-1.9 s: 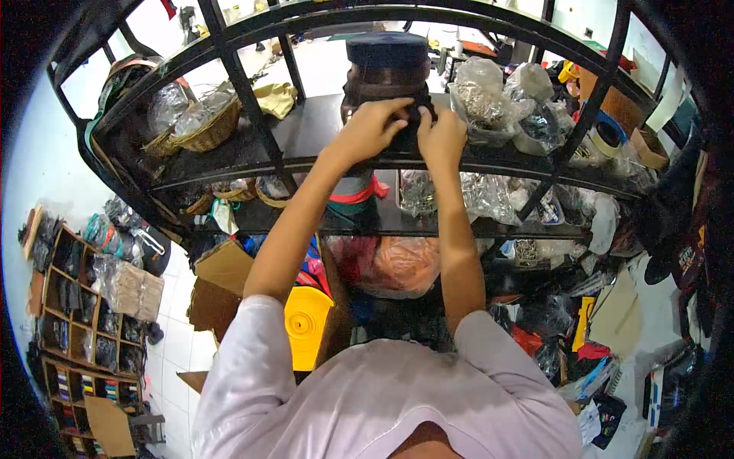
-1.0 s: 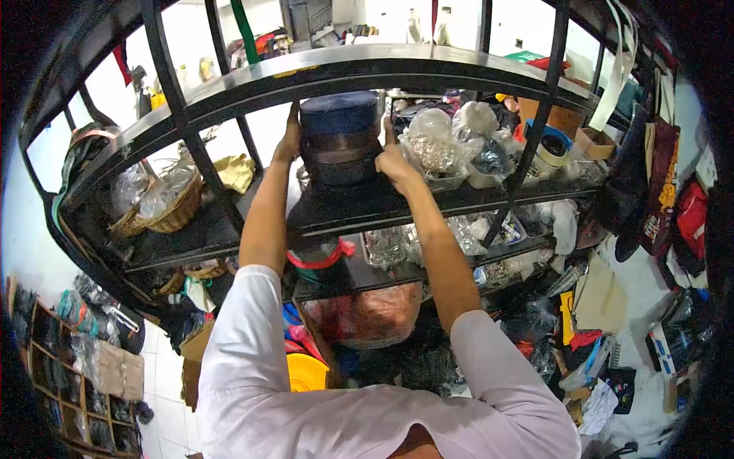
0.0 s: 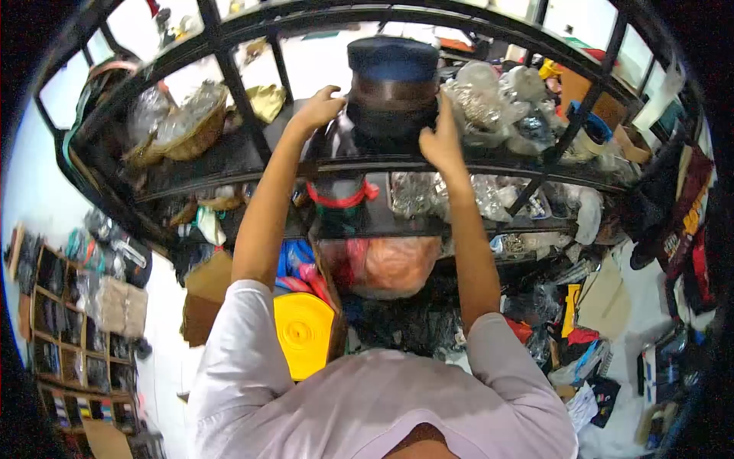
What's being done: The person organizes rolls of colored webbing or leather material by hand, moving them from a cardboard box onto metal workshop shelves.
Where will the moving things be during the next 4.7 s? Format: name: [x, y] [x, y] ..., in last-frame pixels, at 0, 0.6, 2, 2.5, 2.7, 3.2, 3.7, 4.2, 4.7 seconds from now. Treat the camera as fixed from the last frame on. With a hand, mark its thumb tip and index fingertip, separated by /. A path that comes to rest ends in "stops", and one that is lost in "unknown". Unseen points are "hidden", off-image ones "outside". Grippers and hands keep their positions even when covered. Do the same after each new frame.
left hand: [343, 98]/[340, 90] [394, 171]/[400, 159] [275, 380]/[272, 375] [265, 331]/[260, 330] [254, 336]/[258, 343] [266, 361]/[263, 358] [268, 347]/[272, 350] [280, 347]/[267, 354] [253, 341]/[259, 343]
right hand: [427, 129]/[444, 91] [443, 207]/[452, 175] [327, 379]/[327, 375] [309, 380]/[299, 371] [275, 339]/[247, 330] [286, 337]/[258, 339] [286, 333]/[255, 337] [285, 320]/[258, 317] [279, 319]/[258, 317]

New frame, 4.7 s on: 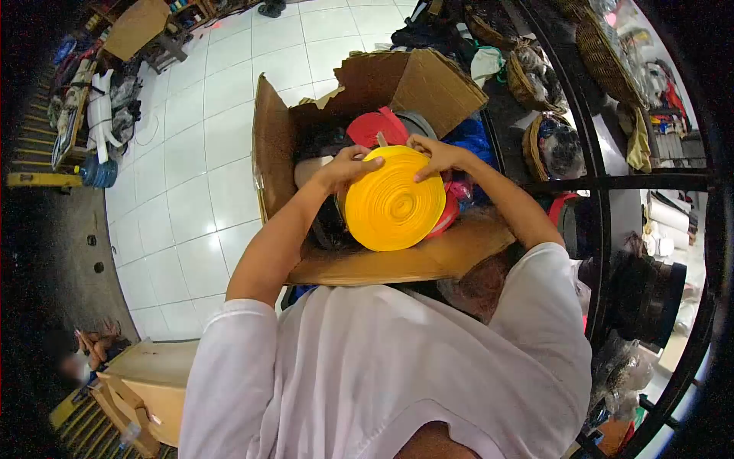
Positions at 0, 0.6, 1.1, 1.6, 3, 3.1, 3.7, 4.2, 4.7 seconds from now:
yellow webbing roll: [395, 199] [402, 207] [455, 186] [48, 216] hidden hidden hidden hidden hidden
left hand: [383, 157]/[378, 160] [357, 220]/[354, 187] [363, 176]/[369, 122] unknown
right hand: [413, 179]/[406, 149] [429, 204]/[408, 179] [526, 194]/[508, 115] [613, 214]/[694, 140] unknown

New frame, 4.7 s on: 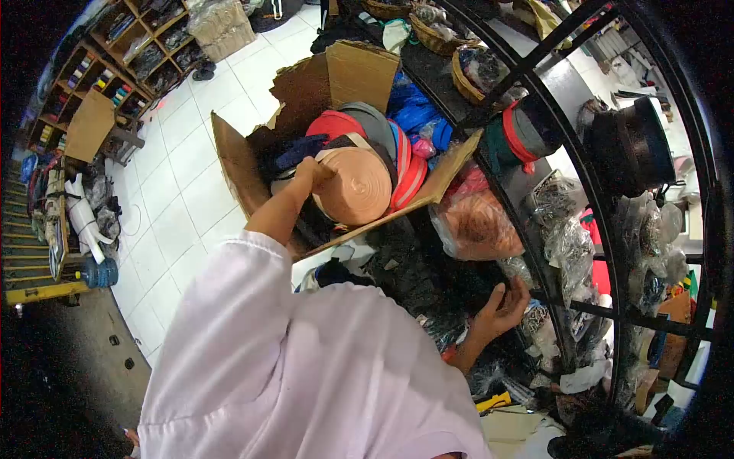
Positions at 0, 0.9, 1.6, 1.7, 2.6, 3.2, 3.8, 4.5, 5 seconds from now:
peach-beige webbing roll: [352, 185] [340, 169] [346, 62] [357, 67] [539, 20] [570, 80] [624, 76] [676, 93] [653, 199]
left hand: [337, 182]/[317, 173] [336, 134]/[350, 90] [233, 24]/[268, 28] [234, 20]/[270, 17] outside outside unknown
right hand: [503, 284]/[516, 278] [380, 182]/[386, 114] [440, 29]/[432, 4] [454, 44]/[448, 21] [617, 81]/[611, 64] [641, 87]/[642, 69] [672, 167]/[693, 134] [680, 194]/[690, 173] [698, 241]/[702, 217]

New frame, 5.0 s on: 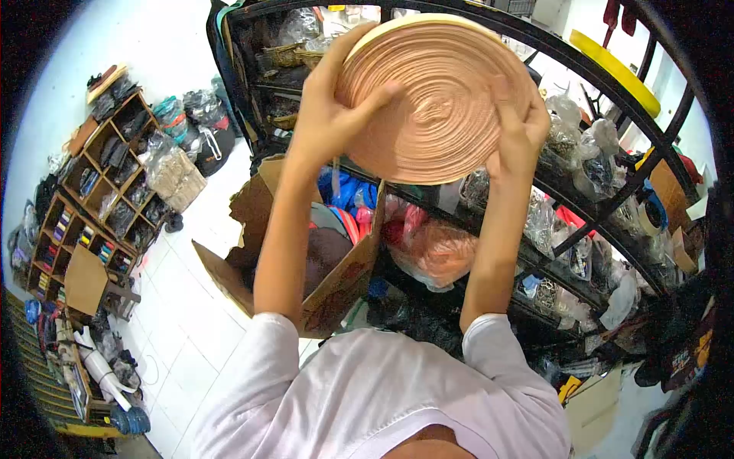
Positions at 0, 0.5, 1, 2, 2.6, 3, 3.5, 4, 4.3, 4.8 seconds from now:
peach-beige webbing roll: [434, 101] [520, 75] [659, 65] [628, 65] [624, 54] stops
red webbing roll: [293, 227] [293, 227] [293, 227] [293, 227] [293, 227] [293, 227] [294, 224] [300, 225] [300, 229] [283, 211]
left hand: [403, 81]/[377, 31] [460, 32]/outside unknown
right hand: [498, 76]/[502, 63] [568, 122]/[571, 109] unknown

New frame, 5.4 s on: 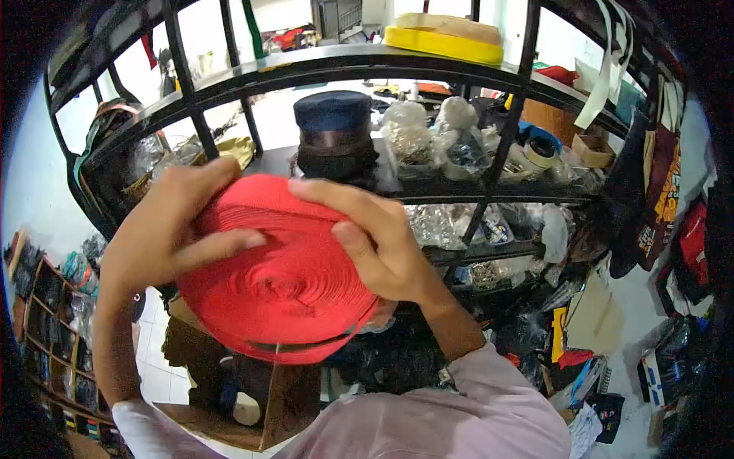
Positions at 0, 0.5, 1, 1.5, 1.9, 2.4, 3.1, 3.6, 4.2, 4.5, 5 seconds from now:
red webbing roll: [282, 271] [420, 65] outside [366, 5] [391, 35] [399, 157] [406, 125] [426, 47] outside outside [455, 11]
left hand: [239, 250]/[232, 191] [427, 30]/outside outside outside [293, 7]/[284, 16] [356, 56]/[365, 71] [324, 89]/[333, 60] [355, 52]/[347, 39] outside outside [426, 8]/[451, 2]
right hand: [326, 227]/[299, 182] [503, 25]/outside [493, 1]/outside [484, 23]/[473, 9] [480, 12]/outside [409, 85]/[393, 54] [436, 65]/[426, 37] [507, 33]/[516, 23] outside outside [451, 12]/[459, 5]

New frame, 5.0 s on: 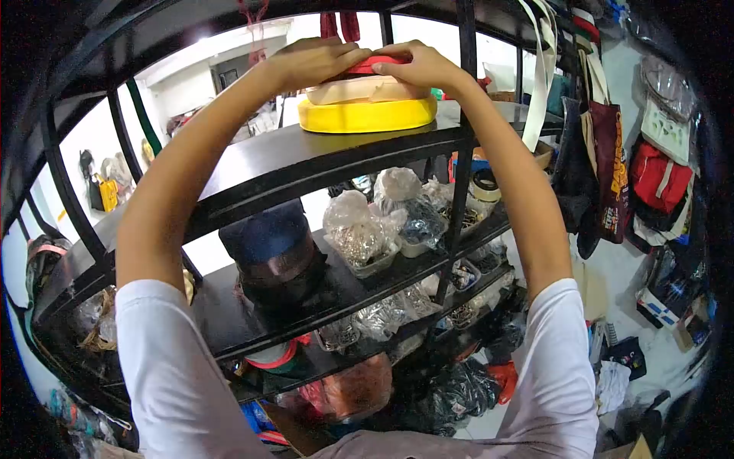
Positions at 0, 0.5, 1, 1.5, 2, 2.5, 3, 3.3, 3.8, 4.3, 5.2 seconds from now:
red webbing roll: [373, 65] [356, 70] [351, 70] [353, 70] [360, 70] [361, 71] [357, 72] [359, 71] [364, 70] [377, 54] hidden
left hand: [341, 70]/[368, 55] [317, 92]/[352, 33] [303, 65]/[311, 65] [318, 63]/[323, 49] [326, 74]/[335, 65] [303, 86]/[329, 79] [297, 73]/[313, 65] [311, 46]/[308, 60] [323, 51]/[323, 71] unknown
right hand: [372, 70]/[377, 56] [383, 65]/[381, 60] [360, 62]/[385, 54] [360, 62]/[379, 62] [362, 62]/[381, 60] [363, 62]/[381, 64] [364, 50]/[379, 51] [404, 44]/[408, 49] [407, 44]/[411, 59] unknown

